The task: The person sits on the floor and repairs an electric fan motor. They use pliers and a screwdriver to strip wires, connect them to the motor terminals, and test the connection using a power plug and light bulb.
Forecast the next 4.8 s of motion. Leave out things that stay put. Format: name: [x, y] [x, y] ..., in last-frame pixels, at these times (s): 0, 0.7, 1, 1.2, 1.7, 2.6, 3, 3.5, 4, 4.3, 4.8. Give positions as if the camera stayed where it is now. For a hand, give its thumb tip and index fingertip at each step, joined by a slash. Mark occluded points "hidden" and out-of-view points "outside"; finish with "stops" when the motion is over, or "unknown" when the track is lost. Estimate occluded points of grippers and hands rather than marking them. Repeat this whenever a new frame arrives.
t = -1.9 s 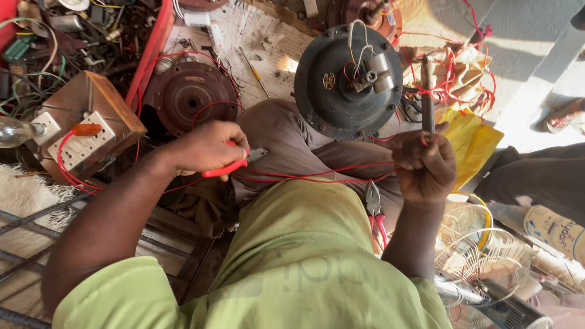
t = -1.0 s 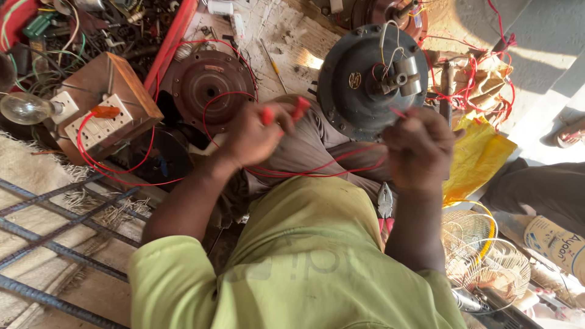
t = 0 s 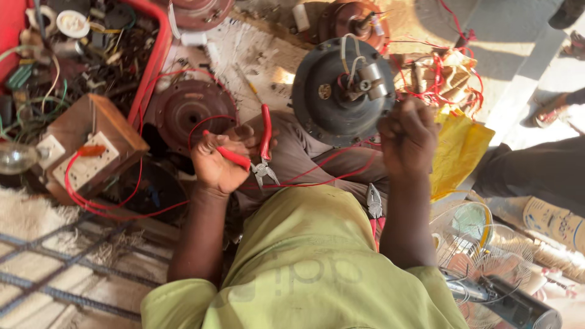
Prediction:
red-handled pliers: [255, 157] [344, 65] [358, 73] [367, 78] [367, 85] [368, 65] [368, 77] [376, 71] [376, 68] [369, 66] [372, 82]
black fan motor: [344, 91] [344, 91] [344, 91] [344, 91] [344, 91] [355, 98] [347, 114] stops
red test wire: [302, 179] [285, 186] [290, 184] [293, 183] [290, 185] [305, 180] [315, 181] [315, 180] [314, 180] [315, 180] [312, 177]
left hand: [221, 139]/[248, 129] [354, 73]/[389, 21] [363, 81]/[407, 25] [369, 91]/[415, 36] [364, 99]/[421, 50] [400, 77]/[416, 33] [398, 106]/[425, 27] [414, 113]/[447, 19] [411, 107]/[445, 7] [406, 101]/outside [398, 114]/[447, 12]
right hand: [409, 104]/[408, 108] [406, 97]/[401, 102] [407, 99]/[400, 105] [414, 100]/[406, 108] [416, 108]/[407, 115] [396, 135]/[396, 134] [372, 142]/[378, 137] [370, 142]/[375, 138] [369, 138]/[374, 134] [367, 139]/[372, 138] [365, 139]/[370, 132]

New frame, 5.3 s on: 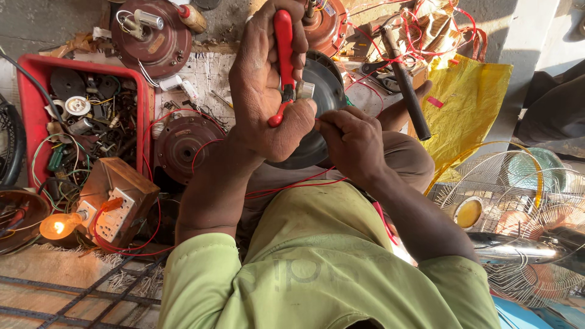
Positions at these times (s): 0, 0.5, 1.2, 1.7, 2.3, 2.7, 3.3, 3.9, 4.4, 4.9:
red-handled pliers: [286, 78] [290, 79] [302, 68] [246, 96] [257, 175] [258, 170] [258, 170] [258, 170] [258, 170] [254, 165]
black fan motor: [302, 110] [305, 111] [306, 103] [302, 92] stops
red test wire: [285, 186] [293, 191] [298, 190] [295, 192] [285, 190] [279, 197] [273, 195] [276, 194] [261, 197] [278, 186]
orange power plug: [112, 204] [112, 204] [112, 204] [112, 204] [112, 204] [108, 210] [102, 219] [89, 255] [92, 255] [86, 242]
left hand: [302, 99]/[293, 13] [306, 99]/[301, 17] [326, 91]/[305, 15] [202, 107]/[171, 56] [248, 185]/[235, 179] [110, 208]/[89, 213] [95, 227]/[77, 233] [83, 255]/[70, 267] [76, 256]/[68, 260] [263, 185]/[232, 164]
right hand: [318, 123]/[321, 119] [333, 128]/[336, 123] [374, 102]/[368, 102] [376, 106]/[380, 110] [413, 103]/[407, 117] [409, 101]/[403, 118] [396, 96]/[390, 118] [392, 96]/[389, 116] [368, 103]/[365, 118] [348, 121]/[351, 125]

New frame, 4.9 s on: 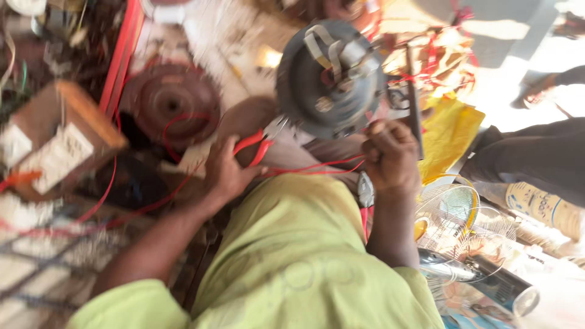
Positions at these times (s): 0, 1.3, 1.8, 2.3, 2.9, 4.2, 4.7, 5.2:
red-handled pliers: [260, 142] [240, 137] [252, 128] [315, 79] [309, 69] [353, 28] [377, 36] [386, 45]
red test wire: [288, 171] [296, 176] [288, 174] [296, 176] [302, 171] [301, 176] stops
left hand: [267, 166]/[241, 134] [261, 117]/[255, 125] [240, 101]/[254, 108] [264, 47]/[323, 49] [284, 57]/outside [367, 46]/outside [391, 51]/[441, 2] [388, 70]/[448, 25]
right hand: [380, 126]/[382, 130] [393, 131]/[393, 134] [404, 133]/[404, 135] [408, 138]/[407, 139] [420, 137]/[418, 139] [407, 137]/[404, 140] stops

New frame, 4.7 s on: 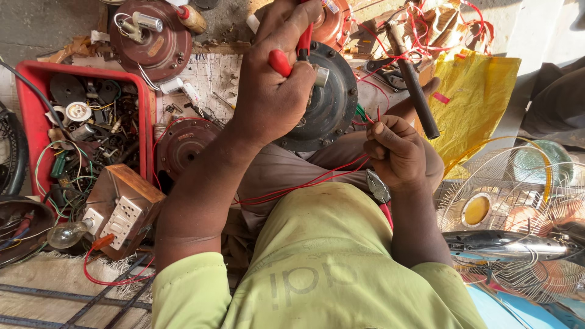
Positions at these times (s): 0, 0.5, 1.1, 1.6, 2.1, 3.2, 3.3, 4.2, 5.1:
red-handled pliers: [296, 53] [306, 58] [299, 70] [280, 65] [270, 69] [269, 75] [268, 83] [258, 83] [262, 83]
black fan motor: [313, 97] [313, 97] [308, 96] [304, 112] [297, 117] [296, 118] [294, 118] [289, 119] [284, 120]
red test wire: [292, 190] [293, 190] [294, 188] [287, 190] [283, 194] [284, 192] [283, 193] [278, 199] [279, 200]
left hand: [303, 66]/[322, 11] [307, 83]/[331, 31] [312, 92]/[305, 8] [293, 94]/[289, 7] [289, 100]/[281, 6] [293, 110]/outside [288, 116]/outside [289, 116]/outside [290, 114]/outside
right hand: [382, 124]/[380, 127] [380, 127]/[378, 129] [376, 130]/[375, 129] [342, 137]/[347, 130] [321, 136]/[323, 128] [313, 132]/[318, 125] [312, 131]/[316, 125] [302, 133]/[311, 133] [301, 135]/[310, 132]

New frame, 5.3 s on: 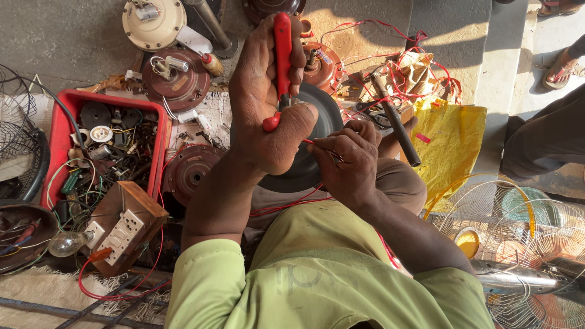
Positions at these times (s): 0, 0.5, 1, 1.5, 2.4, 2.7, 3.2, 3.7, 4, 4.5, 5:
red-handled pliers: [282, 88] [281, 91] [283, 92] [282, 97] [285, 100] [287, 103] [283, 103] [282, 103] [282, 104] [282, 104] [276, 104]
left hand: [305, 112]/[295, 22] [302, 116]/[296, 36] [302, 116]/[293, 35] [298, 120]/[294, 44] [295, 127]/[301, 47] [295, 129]/[305, 53] [294, 129]/[296, 50] [293, 127]/[289, 46] [292, 127]/[290, 47] [290, 127]/[290, 49] [284, 124]/[285, 53]
right hand: [310, 147]/[318, 144] [308, 147]/[316, 143] [306, 145]/[315, 143] [305, 150]/[314, 145] [306, 155]/[312, 149] [305, 156]/[312, 149] [304, 155]/[311, 150] [303, 155]/[310, 152] [304, 155]/[311, 151] [302, 155]/[310, 151] [367, 118]/[366, 124]

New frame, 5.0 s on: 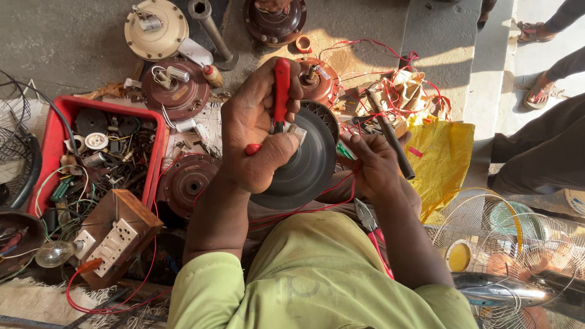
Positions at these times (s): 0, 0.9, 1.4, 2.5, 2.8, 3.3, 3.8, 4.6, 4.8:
red-handled pliers: [279, 115] [294, 116] [299, 114] [233, 137] [257, 148] [240, 149] stops
black fan motor: [291, 157] [301, 150] [305, 149] [313, 132] [313, 132] [313, 132] [313, 132] [301, 132] [307, 131]
red test wire: [292, 212] [291, 215] [296, 214] [289, 223] [293, 222] [267, 229] [259, 224] [209, 207] [209, 207]
left hand: [290, 135]/[293, 68] [305, 133]/[302, 72] [309, 136]/[304, 69] [211, 132]/[213, 133] [258, 145]/[244, 133] [93, 251]/[76, 257] [87, 241]/[75, 246] [289, 174]/[273, 145] [285, 159]/[280, 145]
right hand: [361, 132]/[360, 138] [358, 134]/[352, 140] [359, 138]/[351, 147] [400, 150]/[385, 143] [410, 147]/[403, 152] [401, 140]/[386, 148] [342, 170]/[344, 169] [338, 134]/[347, 124] [320, 154]/[344, 100]

